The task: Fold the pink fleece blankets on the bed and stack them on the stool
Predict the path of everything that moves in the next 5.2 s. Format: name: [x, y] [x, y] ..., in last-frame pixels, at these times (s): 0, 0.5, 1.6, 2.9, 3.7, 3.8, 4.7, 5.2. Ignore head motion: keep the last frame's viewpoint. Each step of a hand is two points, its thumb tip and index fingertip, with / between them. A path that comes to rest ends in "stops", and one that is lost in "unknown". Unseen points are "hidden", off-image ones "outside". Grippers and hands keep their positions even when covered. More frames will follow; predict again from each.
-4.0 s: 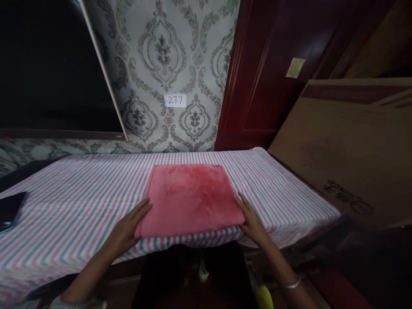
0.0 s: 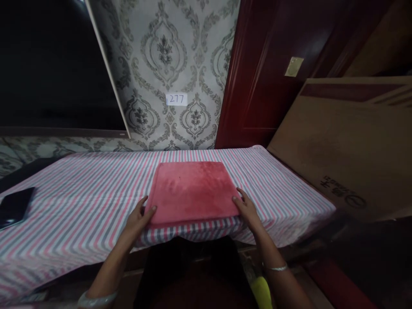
left hand: [155, 204]/[146, 197] [154, 198]/[140, 192] [202, 209]/[212, 192] [159, 202]/[152, 196] [175, 163]/[170, 157] [177, 167]/[172, 162] [181, 180]/[174, 168] [181, 202]/[177, 187]
right hand: [233, 197]/[236, 189] [234, 192]/[235, 185] [242, 191]/[237, 190] unknown

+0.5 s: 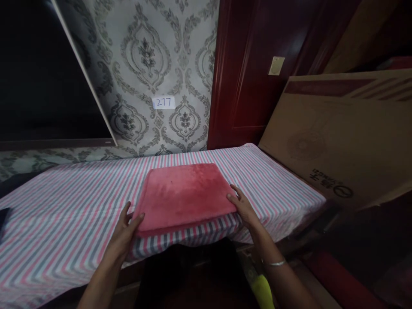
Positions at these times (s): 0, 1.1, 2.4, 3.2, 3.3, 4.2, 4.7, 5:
pink fleece blanket: [185, 197] [186, 196] [191, 203] [186, 197] stops
left hand: [144, 209]/[130, 203] [196, 215]/[204, 196] [150, 212]/[143, 206] [165, 170]/[160, 163] [167, 173]/[163, 168] [172, 187]/[165, 175] [174, 210]/[169, 194] [185, 227]/[188, 206]

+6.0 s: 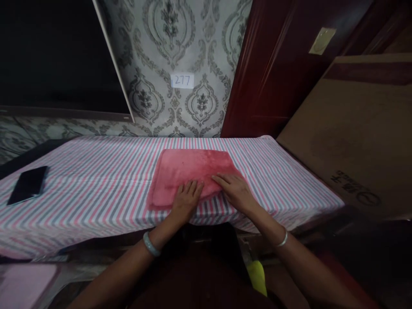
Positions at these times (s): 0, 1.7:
pink fleece blanket: [195, 175] [184, 176]
left hand: [193, 196]/[202, 183] [164, 157]/[162, 164]
right hand: [225, 187]/[211, 177] [214, 165]/[215, 163]

